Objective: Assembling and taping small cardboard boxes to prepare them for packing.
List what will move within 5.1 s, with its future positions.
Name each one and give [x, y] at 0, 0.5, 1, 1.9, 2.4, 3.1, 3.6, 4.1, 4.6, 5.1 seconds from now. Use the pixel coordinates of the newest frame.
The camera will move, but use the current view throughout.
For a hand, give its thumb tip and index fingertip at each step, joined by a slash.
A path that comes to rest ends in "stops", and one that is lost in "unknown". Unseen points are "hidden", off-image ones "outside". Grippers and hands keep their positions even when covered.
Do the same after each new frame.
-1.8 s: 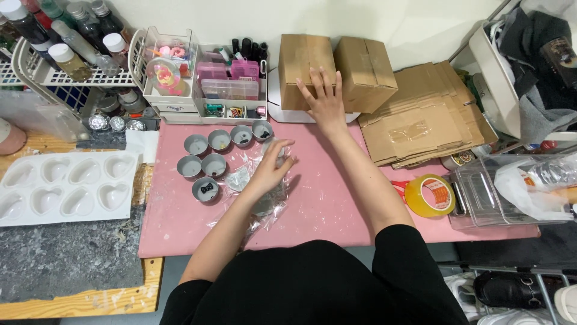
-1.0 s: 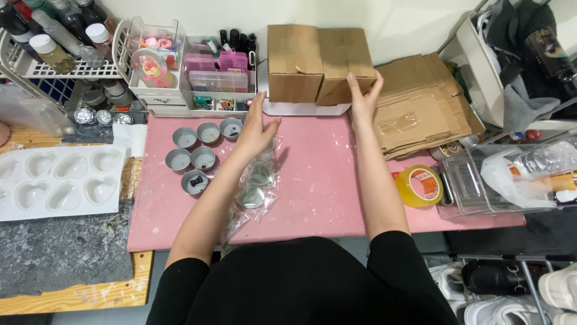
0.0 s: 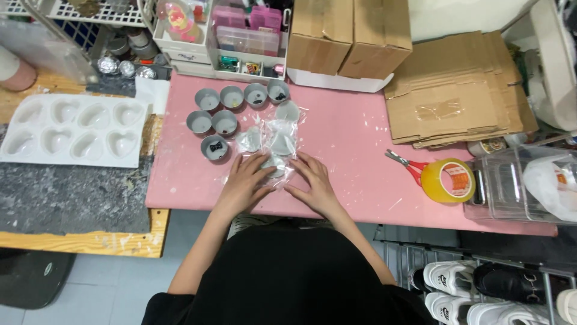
folding cardboard box: [438, 94] [438, 94] [438, 94] [451, 91] [404, 110] [359, 131] [378, 129] [360, 140] stops
left hand: [272, 191]/[274, 167] [287, 189]/[289, 163] [310, 184]/[315, 166] [398, 155]/[396, 129] [342, 118]/[375, 124] [300, 149]/[312, 152] [320, 169]/[331, 151] [294, 175]/[299, 143] [298, 182]/[304, 146] [304, 173]/[312, 140]
right hand: [289, 186]/[292, 160] [297, 179]/[294, 161] [428, 136]/[444, 133] [426, 125]/[436, 124] [384, 173]/[384, 171] [340, 195]/[372, 152] [369, 180]/[373, 165] [380, 187]/[403, 163] [389, 186]/[387, 150] [370, 175]/[374, 151]

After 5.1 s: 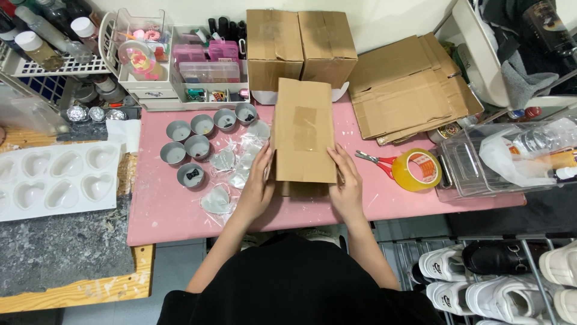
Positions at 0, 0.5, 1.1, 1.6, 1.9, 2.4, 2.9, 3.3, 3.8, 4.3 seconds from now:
folding cardboard box: [305, 135] [301, 127] [310, 132] [328, 154] [328, 137] [324, 150] [328, 145] [318, 150] [307, 151] [310, 159]
left hand: [271, 181]/[271, 149] [273, 174]/[269, 143] [269, 172]/[272, 136] [298, 217]/[274, 160] [298, 159]/[273, 126] [307, 159]/[291, 144] [290, 143]/[250, 112] [280, 139]/[283, 109] [273, 126]/[267, 99] [281, 138]/[286, 122]
right hand: [330, 171]/[328, 149] [317, 171]/[333, 141] [339, 164]/[337, 144] [381, 131]/[369, 115] [360, 125]/[344, 96] [367, 117]/[361, 117] [356, 131]/[354, 121] [364, 136]/[347, 119] [348, 170]/[334, 146] [336, 171]/[344, 150]

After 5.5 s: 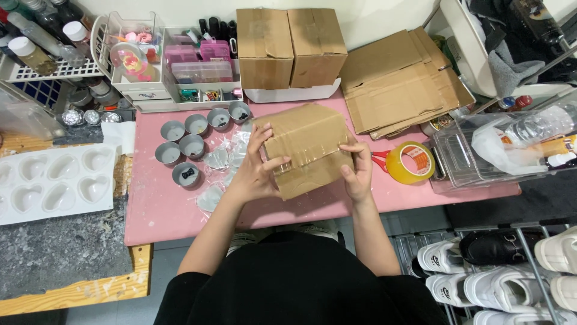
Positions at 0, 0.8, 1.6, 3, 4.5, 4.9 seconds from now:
folding cardboard box: [304, 149] [304, 144] [299, 135] [301, 128] stops
yellow tape roll: [410, 162] [410, 162] [410, 162] [357, 191] [290, 236] [288, 246]
left hand: [292, 192]/[284, 157] [286, 169]/[270, 149] [279, 170]/[254, 150] [292, 172]/[284, 157] [296, 205]/[298, 199] [297, 218]/[294, 205]
right hand: [342, 171]/[342, 151] [328, 171]/[351, 165] [321, 169]/[332, 148] [362, 212]/[370, 190] [333, 198]/[311, 197] [330, 199]/[309, 201]

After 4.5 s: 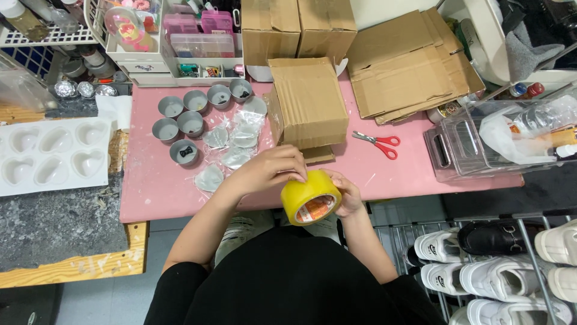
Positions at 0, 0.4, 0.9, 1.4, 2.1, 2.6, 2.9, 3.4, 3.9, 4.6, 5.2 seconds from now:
yellow tape roll: [310, 198] [310, 203] [310, 201] [310, 178] [309, 176] [304, 180] [305, 173] [303, 172] [302, 174] [285, 176] [285, 174]
red-handled scissors: [377, 142] [377, 142] [377, 142] [377, 142] [377, 142] [377, 142] [377, 142] [377, 141] [387, 144] [324, 166] [321, 162]
left hand: [300, 183]/[302, 177] [301, 196]/[299, 183] [300, 196]/[302, 190] [298, 175]/[289, 160] [285, 155]/[280, 163] [299, 153]/[292, 152] [302, 150]/[298, 148] [298, 148]/[299, 145] [296, 150]/[298, 146] [285, 152]/[289, 152] [282, 149]/[287, 149]
right hand: [337, 179]/[313, 178] [333, 181]/[312, 182] [331, 177]/[309, 176] [331, 176]/[321, 162] [329, 184]/[322, 172] [310, 201]/[306, 184] [323, 189]/[324, 174] [393, 146]/[396, 141] [397, 157]/[405, 148] [345, 187]/[347, 153] [342, 173]/[348, 162]

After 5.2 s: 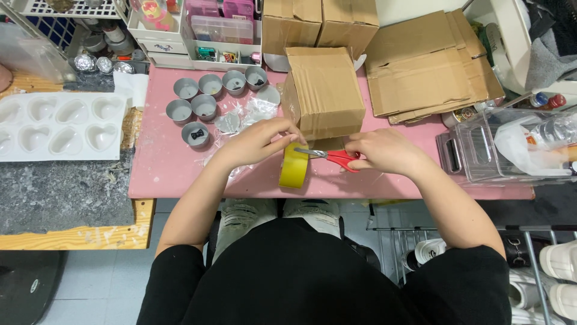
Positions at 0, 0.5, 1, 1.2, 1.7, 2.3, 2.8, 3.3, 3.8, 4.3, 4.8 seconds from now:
folding cardboard box: [324, 95] [324, 95] [324, 95] [324, 95] [324, 95] [324, 95] [324, 95] [321, 93] [316, 124] [313, 121] [305, 120]
yellow tape roll: [294, 165] [295, 163] [295, 163] [295, 163] [292, 165] [410, 154] stops
red-handled scissors: [331, 156] [371, 138] [397, 144] [397, 137] [394, 126] stops
strip of clear tape: hidden [291, 124] [293, 125] [295, 125] [291, 126] [310, 133] [324, 182] [357, 133] [372, 139] [344, 145] [318, 127]
left hand: [293, 139]/[297, 140] [278, 124]/[286, 131] [283, 128]/[290, 136] [284, 128]/[293, 135] [280, 131]/[289, 136] [300, 138]/[305, 145] [316, 183]/[319, 181] [312, 128]/[287, 97] [296, 118]/[279, 84] [295, 109]/[283, 76] [293, 107]/[290, 88]
right hand: [351, 169]/[357, 159] [380, 169]/[381, 152] [399, 157]/[402, 159] [397, 152]/[400, 152] [289, 191]/[294, 180] [385, 166]/[399, 152] [334, 187]/[331, 182] [366, 124]/[364, 128] [380, 130]/[374, 134] [347, 152]/[344, 150] [325, 141]/[326, 137]

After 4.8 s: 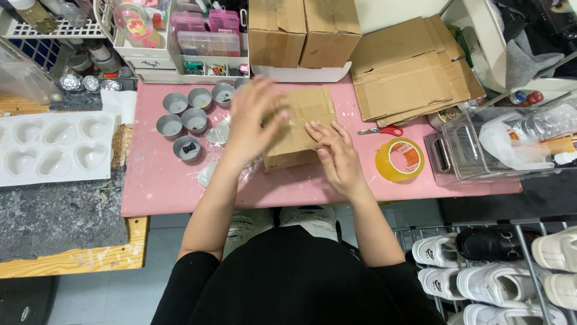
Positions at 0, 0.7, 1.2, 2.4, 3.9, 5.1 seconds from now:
folding cardboard box: [298, 127] [298, 128] [296, 127] [302, 127] [308, 139] [322, 133]
strip of clear tape: [311, 134] [294, 119] [294, 119] [296, 122] hidden hidden
left hand: [286, 115]/[283, 97] [294, 135]/[292, 101] [291, 132]/[292, 100] [270, 114]/[273, 89] [273, 143]/[264, 121] [282, 139]/[285, 123]
right hand: [319, 147]/[320, 144] [304, 125]/[298, 115] [303, 145]/[299, 121] [303, 164]/[312, 128] [344, 145]/[340, 127] [352, 154]/[352, 144]

